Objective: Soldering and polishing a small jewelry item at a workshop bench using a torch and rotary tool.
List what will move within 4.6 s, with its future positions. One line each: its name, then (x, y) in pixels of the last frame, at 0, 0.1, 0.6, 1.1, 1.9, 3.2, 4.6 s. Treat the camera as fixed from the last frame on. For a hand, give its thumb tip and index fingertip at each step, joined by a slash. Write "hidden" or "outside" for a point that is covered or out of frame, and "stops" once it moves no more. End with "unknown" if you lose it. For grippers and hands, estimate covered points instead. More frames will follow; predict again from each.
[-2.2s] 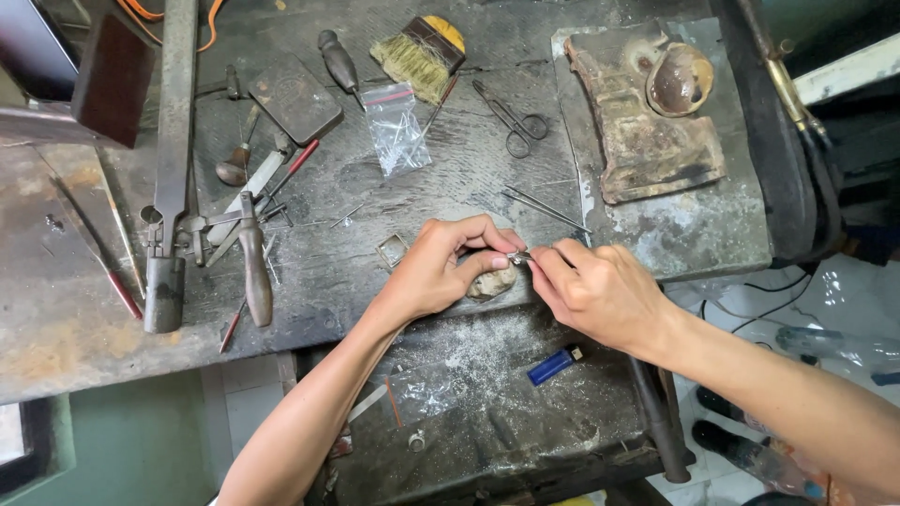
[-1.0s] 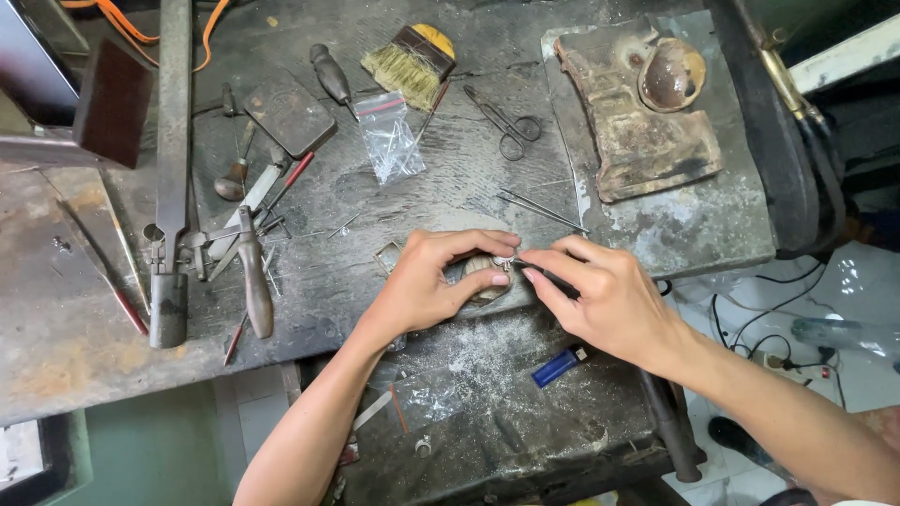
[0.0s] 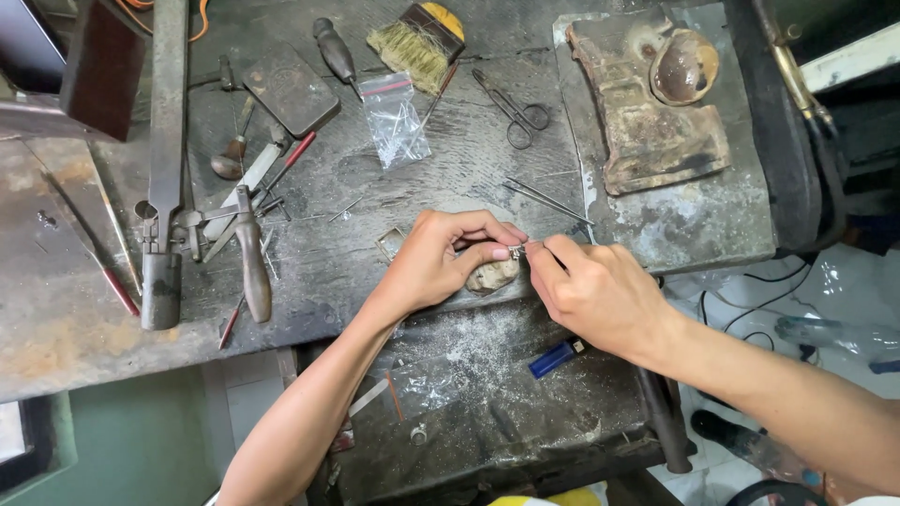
small silver ring: (515, 252) (516, 252) (516, 252) (517, 250) (511, 233) (514, 236) (517, 247)
dark-handled engraving tool: (554, 259) (554, 259) hidden hidden (552, 252) (571, 247) hidden
left hand: (510, 253)/(519, 244) (509, 253)/(518, 244) (512, 254)/(519, 245) (508, 253)/(516, 242) (505, 244)/(506, 210) (511, 244)/(519, 223) (510, 249)/(516, 243)
right hand: (539, 258)/(540, 257) (539, 260)/(539, 258) (533, 259)/(537, 260) (539, 256)/(538, 254) (524, 244)/(522, 222) (549, 237)/(545, 223) (543, 255)/(547, 262)

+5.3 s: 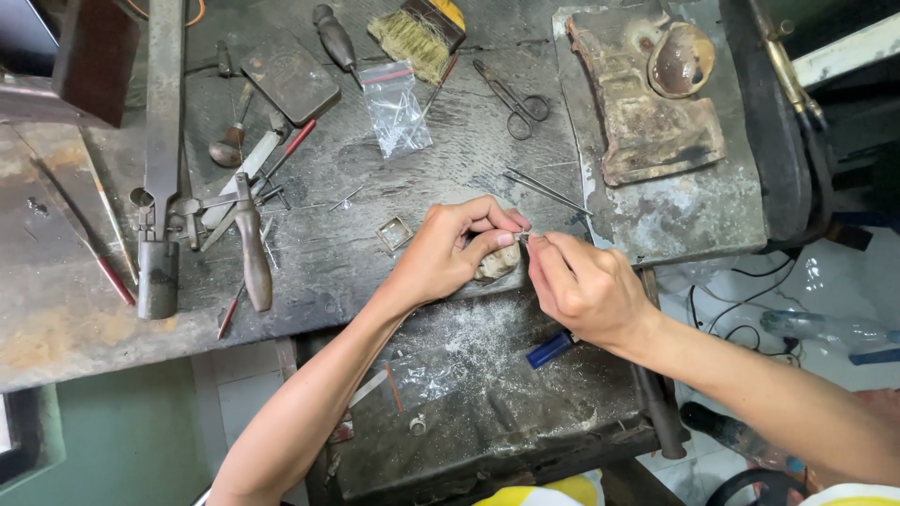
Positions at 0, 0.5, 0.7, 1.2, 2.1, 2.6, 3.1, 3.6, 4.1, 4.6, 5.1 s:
small silver ring: (520, 236) (520, 236) (521, 236) (516, 228) (507, 218) (513, 231) (515, 232) (514, 233) (512, 226) (512, 225) (516, 235)
dark-handled engraving tool: hidden hidden hidden (583, 250) (566, 237) (551, 251) (541, 263) (546, 258) (551, 252) (575, 250) (574, 248)
left hand: (512, 237)/(518, 231) (511, 238)/(516, 233) (513, 238)/(518, 232) (506, 233)/(512, 225) (504, 231)/(508, 198) (501, 231)/(510, 225) (505, 235)/(508, 232) (505, 233)/(504, 233) (505, 228)/(516, 211) (512, 234)/(527, 205) (507, 235)/(518, 227)
right hand: (540, 251)/(539, 252) (543, 245)/(538, 247) (536, 251)/(535, 245) (566, 222)/(554, 210) (539, 224)/(533, 210) (537, 238)/(535, 241) (529, 243)/(528, 243) (533, 238)/(532, 245) (536, 237)/(534, 237) (550, 231)/(544, 230) (550, 233)/(546, 234)

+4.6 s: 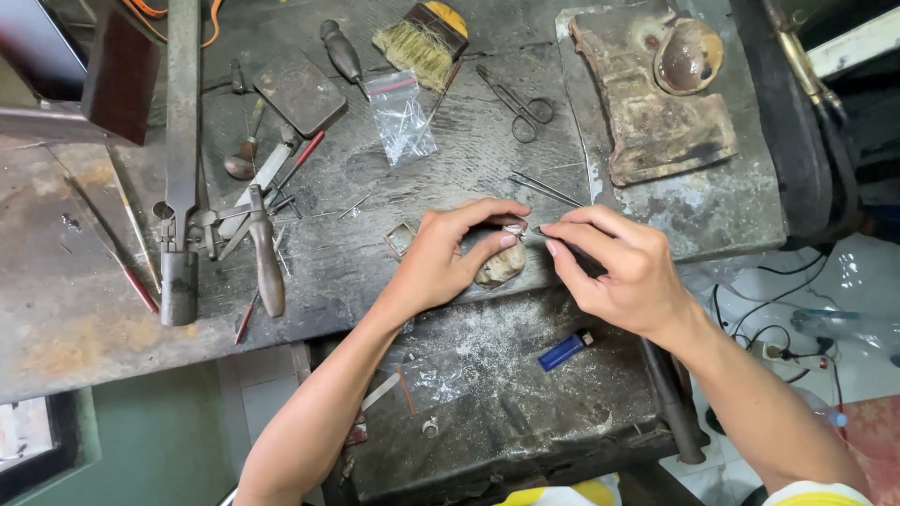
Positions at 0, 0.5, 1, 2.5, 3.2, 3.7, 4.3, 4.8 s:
dark-handled engraving tool: (578, 253) (578, 251) (563, 254) (581, 246) (554, 244) stops
left hand: (515, 238)/(530, 209) (511, 240)/(522, 231) (511, 241)/(519, 233) (509, 242)/(517, 230) (509, 240)/(508, 207) stops
right hand: (553, 235)/(547, 234) (553, 236)/(549, 238) (541, 239)/(544, 246) (555, 226)/(548, 221) (525, 231)/(522, 217) (525, 229)/(526, 208) (526, 233)/(530, 218) (525, 232)/(527, 219)

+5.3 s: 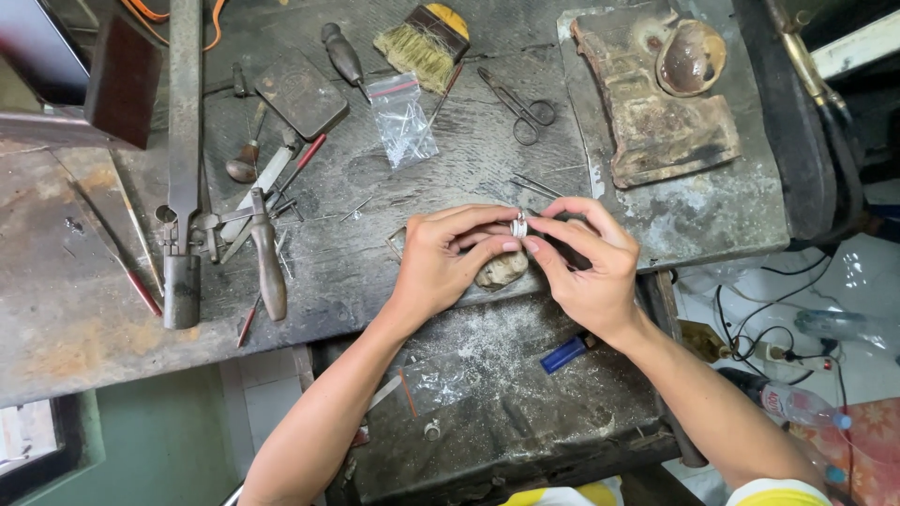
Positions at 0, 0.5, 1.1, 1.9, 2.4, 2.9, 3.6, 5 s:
small silver ring: (519, 228) (506, 232) (517, 225) (530, 243) stops
dark-handled engraving tool: (562, 246) (563, 252) (578, 255) (573, 265) hidden hidden hidden hidden
left hand: (514, 240)/(517, 214) (518, 241)/(507, 222) (521, 237)/(534, 202) (519, 241)/(533, 236) (519, 242)/(531, 237) stops
right hand: (527, 230)/(525, 220) (536, 238)/(533, 227) (551, 239)/(548, 237) (552, 249)/(546, 249) (547, 257)/(546, 257) (548, 260)/(548, 260) (542, 258)/(543, 258) (544, 259)/(541, 256)

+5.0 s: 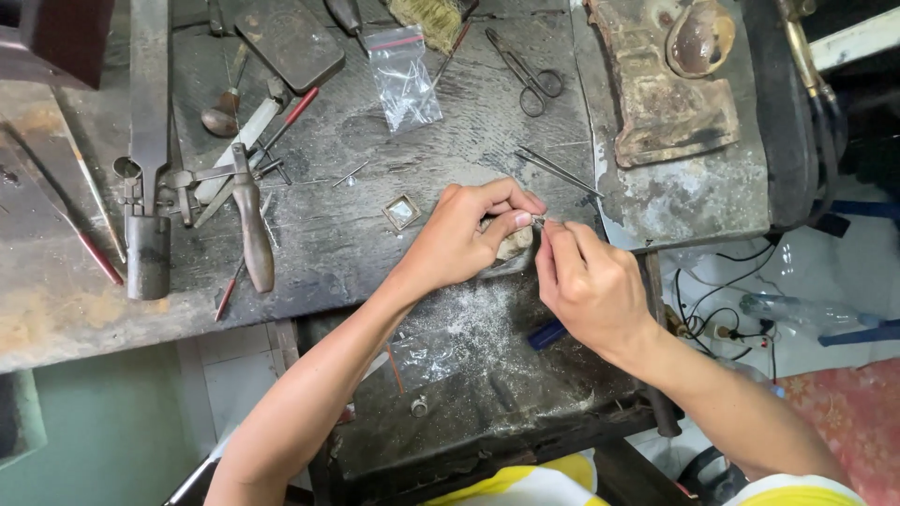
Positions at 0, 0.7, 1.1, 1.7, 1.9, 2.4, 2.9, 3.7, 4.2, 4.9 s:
dark-handled engraving tool: hidden hidden hidden (566, 255) (564, 253) (541, 233) (578, 226) (583, 230) (564, 245) (549, 216)
left hand: (528, 218)/(538, 216) (531, 218)/(540, 214) (530, 218)/(542, 216) (531, 217)/(544, 209) (531, 218)/(543, 211) (531, 220)/(540, 215) (526, 220)/(522, 196) (519, 211)/(536, 193) (521, 210)/(529, 204) (523, 213)/(527, 212)
right hand: (552, 235)/(549, 232) (561, 230)/(557, 231) (558, 233)/(557, 237) (553, 234)/(551, 232) (547, 231)/(547, 229) (551, 233)/(543, 228) (551, 204)/(547, 196) (555, 215)/(554, 215) (548, 220)/(546, 224) (557, 217)/(557, 230)

